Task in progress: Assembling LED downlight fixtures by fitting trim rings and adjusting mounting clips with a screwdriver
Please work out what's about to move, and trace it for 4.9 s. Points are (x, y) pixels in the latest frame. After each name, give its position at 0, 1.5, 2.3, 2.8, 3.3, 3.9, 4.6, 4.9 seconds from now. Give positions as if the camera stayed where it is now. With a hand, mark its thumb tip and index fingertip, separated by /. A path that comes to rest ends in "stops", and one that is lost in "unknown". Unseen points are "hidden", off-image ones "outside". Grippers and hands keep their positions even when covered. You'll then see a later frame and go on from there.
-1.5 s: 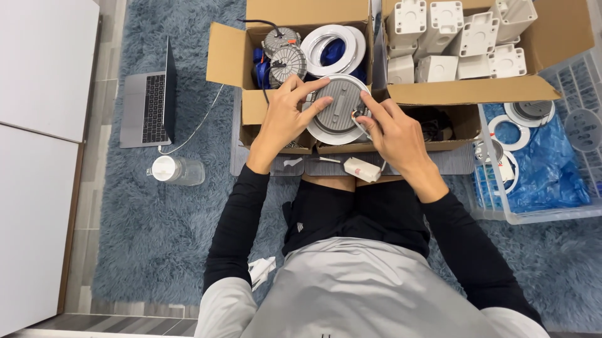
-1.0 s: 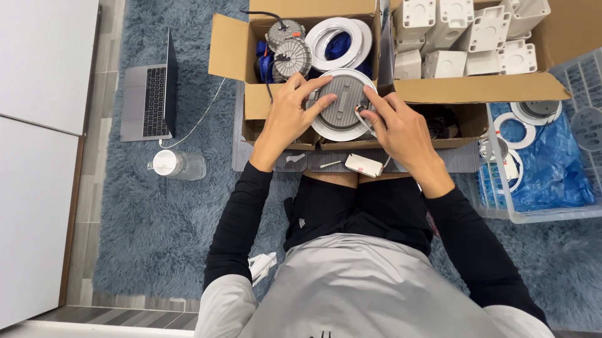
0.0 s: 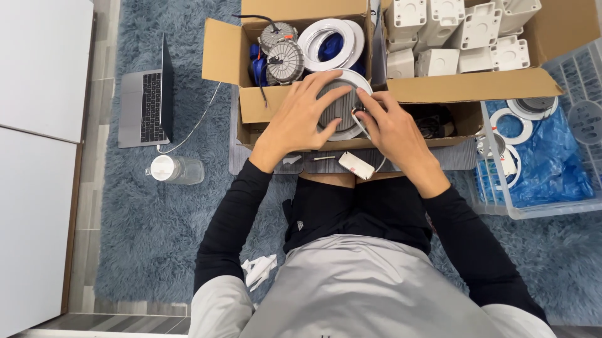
large gray downlight with white trim and wired driver: (340, 104) (386, 167) (386, 162) (394, 194) (441, 185) (499, 171) outside (513, 87)
left hand: (338, 121)/(351, 89) (381, 213)/(381, 130) (389, 208)/(383, 132) (418, 225)/(404, 156) (440, 223)/(446, 145) (500, 200)/(519, 155) (450, 214)/(464, 195) (422, 225)/(431, 212)
right hand: (359, 113)/(358, 92) (386, 229)/(410, 113) (392, 219)/(395, 114) (412, 240)/(403, 152) (469, 210)/(435, 138) (548, 199)/(507, 156) outside (503, 93)/(530, 92)

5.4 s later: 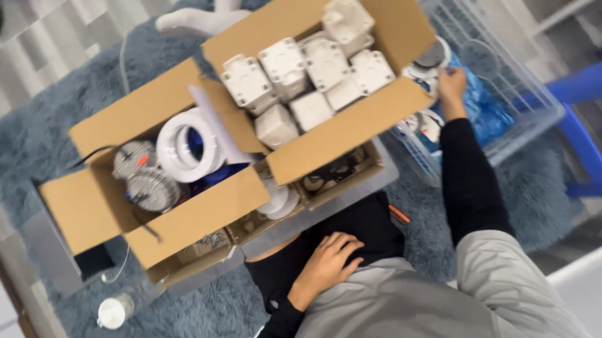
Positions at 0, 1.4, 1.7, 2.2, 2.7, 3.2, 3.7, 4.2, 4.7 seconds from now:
large gray downlight with white trim and wired driver: (422, 81) (379, 149) stops
white trim ring: (187, 146) (187, 146) (187, 152) (212, 212) (221, 213) (224, 215) (217, 232) (217, 232) (224, 228)
white diffuser disc: (275, 199) (275, 199) (275, 199) (272, 197) (269, 196) (274, 210) (260, 230) (217, 230) (223, 221)
left hand: (361, 260)/(361, 246) (230, 169)/(217, 149) (206, 168)/(206, 149) (184, 232)/(178, 213) (196, 235)/(190, 219) (202, 239)/(195, 228) (255, 273)/(225, 256) (243, 242)/(216, 235) (246, 232)/(223, 218)
right hand: (436, 67)/(443, 71) (366, 218)/(360, 211) (273, 266)/(265, 235) (244, 254)/(265, 217) (279, 209)/(272, 206) (287, 203)/(281, 215) (282, 219)/(280, 208) (278, 225)/(270, 213) (287, 229)/(276, 228)

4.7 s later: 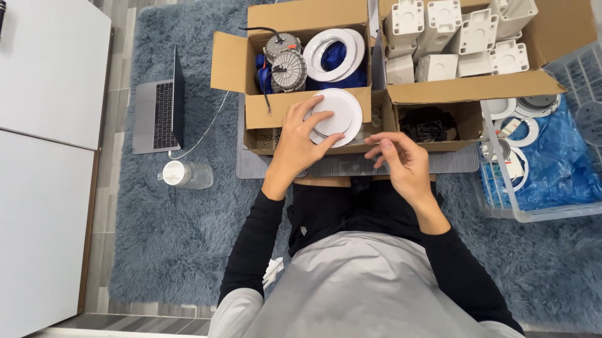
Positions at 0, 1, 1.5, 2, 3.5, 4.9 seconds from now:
gray finned LED housing with orange clips: (288, 70) (288, 70) (287, 63) (334, 96) (331, 116) (332, 128)
left hand: (341, 135)/(332, 114) (336, 116)/(324, 89) (304, 79)/(285, 36) (360, 110)/(326, 67) (325, 116)/(323, 98) (331, 153)/(346, 108)
right hand: (383, 139)/(371, 138) (374, 148)/(361, 147) (369, 141)/(361, 136) (346, 119)/(362, 93) (349, 118)/(348, 104) (372, 123)/(375, 96)

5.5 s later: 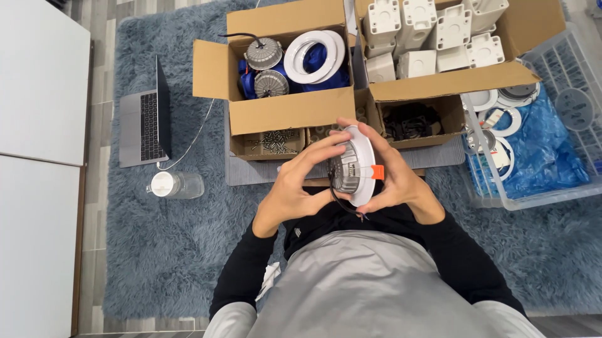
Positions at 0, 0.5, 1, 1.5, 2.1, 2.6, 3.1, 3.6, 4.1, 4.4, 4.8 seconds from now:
white trim ring: (363, 166) (383, 165) (383, 195) (447, 179) (582, 132) (493, 103) (475, 100) stops
white trim ring: (310, 57) (310, 57) (310, 57) (310, 57) (310, 57) (310, 57) (313, 57) (313, 47) (314, 102) (310, 110) (310, 115)
white diffuser disc: hidden hidden hidden hidden (584, 132) (493, 103) (473, 100) stops
gray finned LED housing with orange clips: (346, 166) (355, 169) (357, 199) (397, 184) hidden hidden hidden hidden hidden hidden hidden
left hand: (355, 198)/(346, 146) (363, 194)/(355, 143) (366, 225)/(349, 173) (410, 215)/(396, 158) (392, 225)/(402, 209) (333, 142)/(339, 131) (314, 72)/(306, 56) (312, 66)/(311, 47) (290, 109)/(295, 96) (287, 118)/(291, 106) (289, 129)/(290, 113)
right hand: (353, 213)/(357, 120) (361, 218)/(361, 122) (384, 246)/(363, 143) (431, 215)/(401, 140) (556, 153)/(560, 148) (490, 108)/(494, 106) (503, 105)/(507, 103) (565, 100)/(547, 90) (321, 157)/(329, 148) (319, 153)/(335, 148) (349, 135)/(348, 132)

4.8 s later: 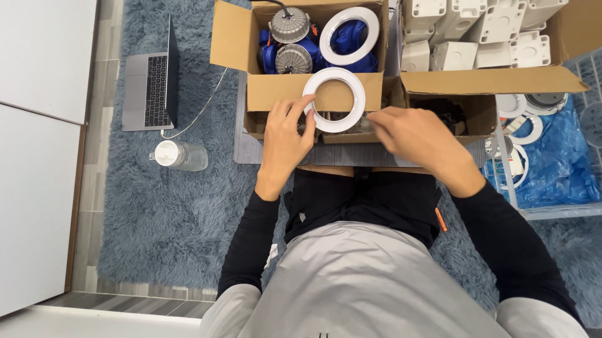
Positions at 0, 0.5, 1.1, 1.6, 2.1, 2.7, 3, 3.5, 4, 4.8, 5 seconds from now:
white trim ring: (334, 100) (335, 104) (335, 105) (335, 105) (337, 107) (337, 107) (341, 109) (349, 115) (352, 113) (352, 106) (350, 105)
white diffuser disc: (369, 118) (397, 108) (355, 125) (333, 105) (335, 107) (336, 107) (340, 109) (348, 115) (351, 114) (352, 106) (350, 106)
left hand: (310, 112)/(314, 95) (310, 117)/(311, 103) (360, 149)/(351, 122) (341, 126)/(330, 104) (331, 116)/(335, 107) (332, 114)/(319, 86) (336, 116)/(325, 86) (341, 121)/(325, 82) (343, 119)/(332, 81) (346, 103)/(339, 69) (309, 31)/(289, 13)
right hand: (373, 126)/(371, 123) (411, 102)/(414, 88) (383, 130)/(386, 114) (378, 142)/(365, 141) (371, 147)/(358, 147) (363, 121)/(372, 107) (357, 106)/(369, 95) (373, 113)/(383, 91) (368, 114)/(384, 93) (362, 107)/(382, 90) (369, 118)/(387, 91)

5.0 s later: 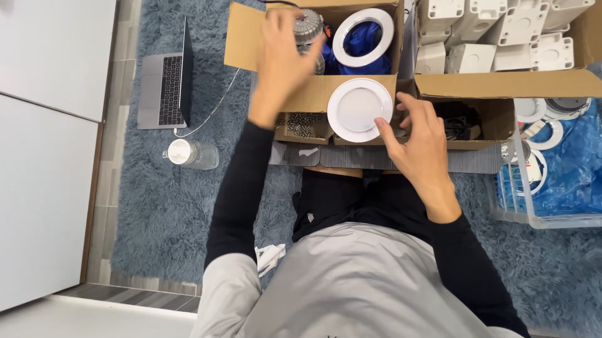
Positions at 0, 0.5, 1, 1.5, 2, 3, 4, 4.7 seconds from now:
white trim ring: (360, 110) (359, 109) (359, 112) (364, 111) (361, 111) (359, 112) (366, 109) (405, 171)
gray finned LED housing with orange clips: (306, 25) (300, 19) (352, 91) (364, 111) (360, 110) (359, 111) (365, 109) (387, 169)
left hand: (320, 35)/(301, 17) (315, 29)/(287, 0) (364, 119)/(347, 66) (360, 123)/(359, 88) (355, 118)/(355, 86) (355, 121)/(352, 92) (363, 130)/(377, 92) (379, 205)/(386, 142)
right hand: (379, 122)/(398, 96) (385, 117)/(397, 97) (385, 116)/(396, 85) (380, 108)/(395, 96) (371, 105)/(384, 102) (370, 106)/(381, 104) (372, 106)/(382, 104) (378, 223)/(412, 124)

